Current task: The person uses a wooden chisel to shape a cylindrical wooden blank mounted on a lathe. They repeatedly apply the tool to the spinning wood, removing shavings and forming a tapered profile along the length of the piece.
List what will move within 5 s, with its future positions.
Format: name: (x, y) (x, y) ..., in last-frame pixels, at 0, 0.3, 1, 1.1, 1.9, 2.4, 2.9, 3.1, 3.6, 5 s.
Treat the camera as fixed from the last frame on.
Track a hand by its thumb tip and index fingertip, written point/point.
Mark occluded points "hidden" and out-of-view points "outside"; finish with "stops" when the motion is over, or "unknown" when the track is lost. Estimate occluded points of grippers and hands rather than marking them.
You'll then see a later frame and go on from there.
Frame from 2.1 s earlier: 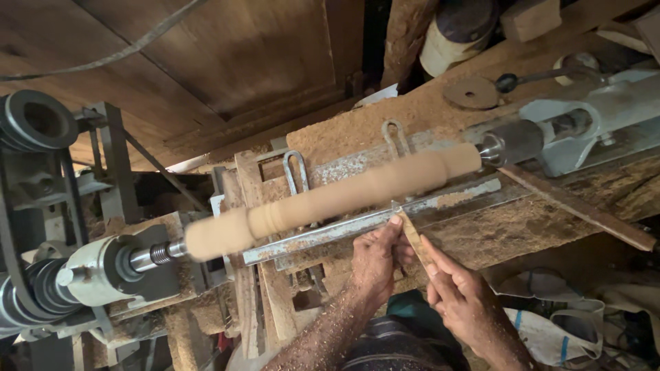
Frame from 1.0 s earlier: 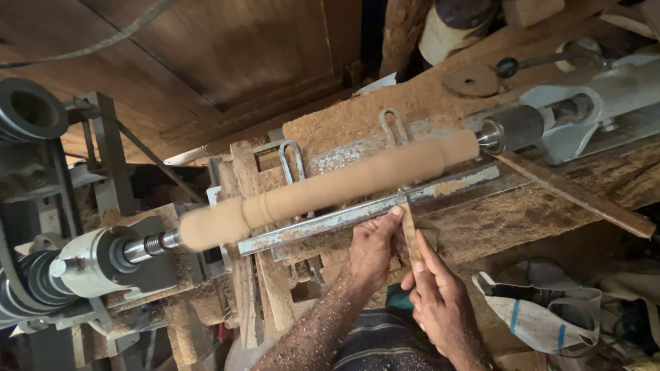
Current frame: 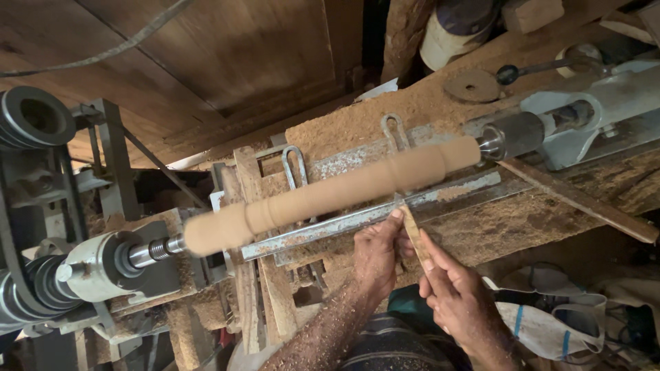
right hand: (425, 262)/(422, 236) (418, 264)/(415, 239) (424, 279)/(423, 247) (424, 277)/(425, 246) (425, 272)/(428, 245) (434, 268)/(432, 240) stops

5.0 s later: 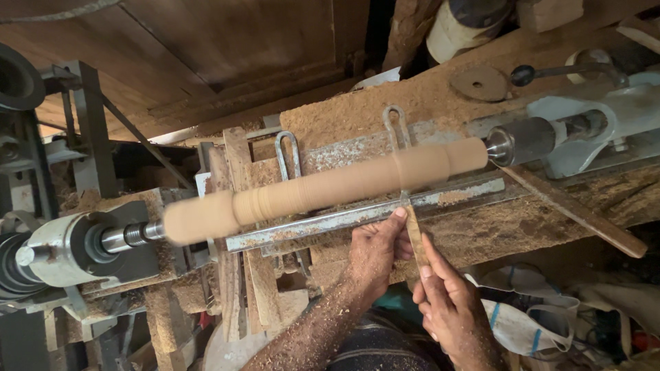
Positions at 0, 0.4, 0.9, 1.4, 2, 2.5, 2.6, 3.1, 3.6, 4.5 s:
flat turning chisel: (417, 241) (416, 240) (414, 240) (407, 236) (391, 240) (387, 265) (409, 279) (405, 255) (413, 239) (401, 239)
left hand: (399, 212)/(411, 233) (400, 211)/(412, 231) (398, 210)/(410, 232) (388, 209)/(402, 231) (369, 211)/(383, 227) (375, 240)/(380, 249) (400, 253)/(397, 265) (401, 241)/(422, 235) (398, 220)/(410, 233) (384, 217)/(396, 230)
right hand: (422, 269)/(424, 239) (423, 267)/(424, 237) (418, 268)/(420, 237) (413, 266)/(412, 234) (397, 263)/(395, 234) (404, 302)/(395, 271) (433, 312)/(405, 298) (408, 265)/(408, 274) (419, 265)/(418, 229) (405, 256)/(404, 228)

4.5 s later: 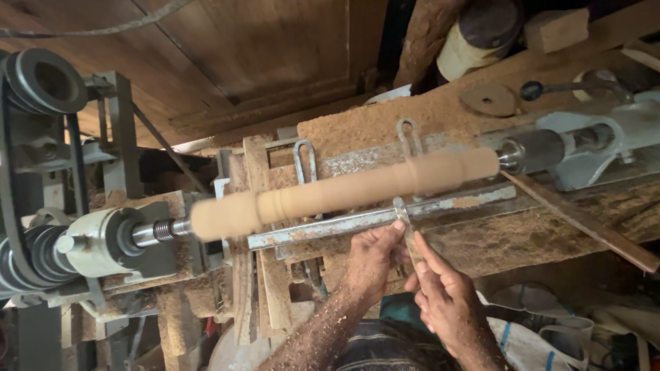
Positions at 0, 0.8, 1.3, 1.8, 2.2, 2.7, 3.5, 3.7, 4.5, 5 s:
flat turning chisel: (414, 248) (392, 248) (416, 245) (417, 244) (417, 243) (398, 245) (367, 250) (361, 250) (343, 252) (329, 254)
left hand: (398, 227)/(408, 239) (377, 230)/(388, 240) (404, 224)/(412, 238) (406, 221)/(415, 235) (404, 221)/(415, 236) (384, 227)/(394, 239) (349, 229)/(359, 244) (343, 229)/(353, 242) (323, 230)/(334, 242) (308, 233)/(318, 244)
right hand: (417, 264)/(417, 238) (399, 273)/(395, 242) (420, 263)/(420, 237) (418, 262)/(423, 235) (418, 262)/(421, 235) (402, 268)/(401, 239) (371, 270)/(370, 243) (365, 270)/(365, 243) (347, 272)/(347, 243) (332, 272)/(333, 243)

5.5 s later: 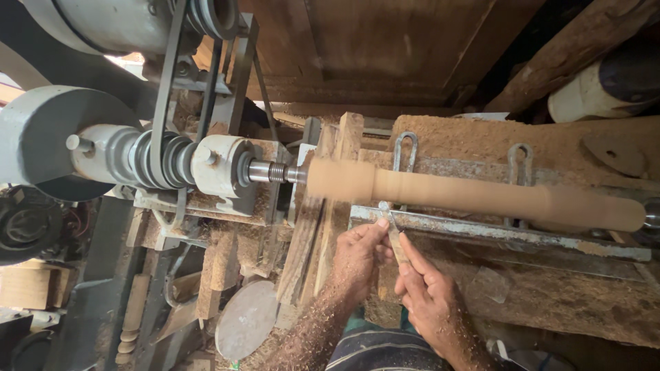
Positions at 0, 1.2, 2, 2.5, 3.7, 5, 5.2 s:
flat turning chisel: (398, 247) (415, 250) (444, 256) (432, 256) (420, 255) (421, 256) (416, 255)
left hand: (381, 223)/(388, 237) (401, 224)/(407, 240) (432, 229)/(439, 247) (420, 229)/(424, 245) (410, 226)/(415, 244) (410, 228)/(417, 247) (405, 228)/(410, 245)
right hand: (401, 269)/(402, 239) (420, 273)/(422, 242) (444, 279)/(450, 251) (433, 277)/(436, 249) (423, 278)/(426, 249) (424, 280)/(428, 249) (418, 278)/(422, 246)

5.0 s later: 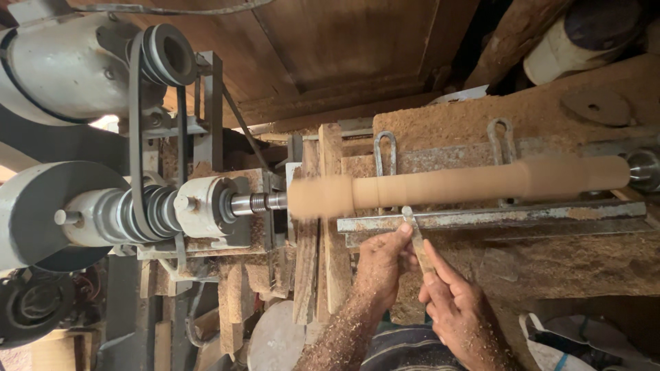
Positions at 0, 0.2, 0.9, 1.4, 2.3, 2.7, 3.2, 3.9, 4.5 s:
flat turning chisel: (421, 254) (415, 253) (404, 253) (472, 264) (467, 252) (458, 251) (439, 252) (417, 253) (441, 253)
left hand: (404, 228)/(415, 245) (399, 229)/(408, 244) (389, 227)/(396, 245) (456, 174)/(414, 186) (458, 230)/(461, 245) (446, 227)/(454, 246) (426, 228)/(434, 245) (402, 230)/(410, 246) (430, 228)/(439, 246)
right hand: (427, 276)/(427, 244) (421, 276)/(420, 243) (413, 280)/(410, 246) (477, 299)/(479, 261) (471, 275)/(471, 244) (462, 273)/(463, 245) (443, 274)/(442, 243) (422, 276)/(420, 244) (447, 277)/(446, 243)

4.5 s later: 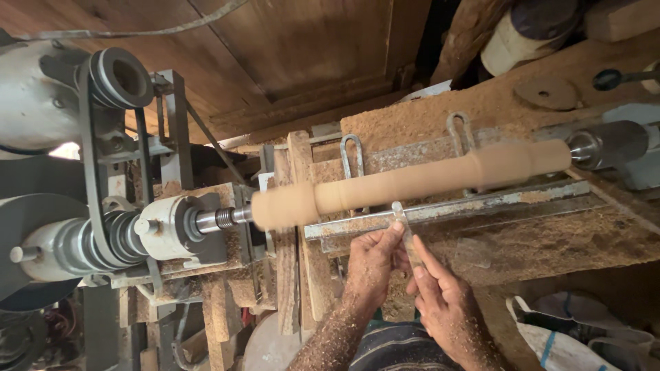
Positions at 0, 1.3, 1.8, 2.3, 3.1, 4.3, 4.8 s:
flat turning chisel: (410, 249) (426, 247) (400, 251) (388, 253) (415, 251) (456, 245) (464, 243)
left hand: (397, 226)/(408, 243) (413, 224)/(424, 244) (385, 229)/(397, 244) (372, 232)/(382, 246) (401, 227)/(412, 243) (443, 220)/(455, 235) (451, 219)/(463, 235)
right hand: (416, 272)/(415, 239) (428, 271)/(430, 240) (405, 275)/(404, 242) (396, 279)/(392, 245) (418, 274)/(418, 243) (457, 266)/(461, 237) (463, 263)/(467, 236)

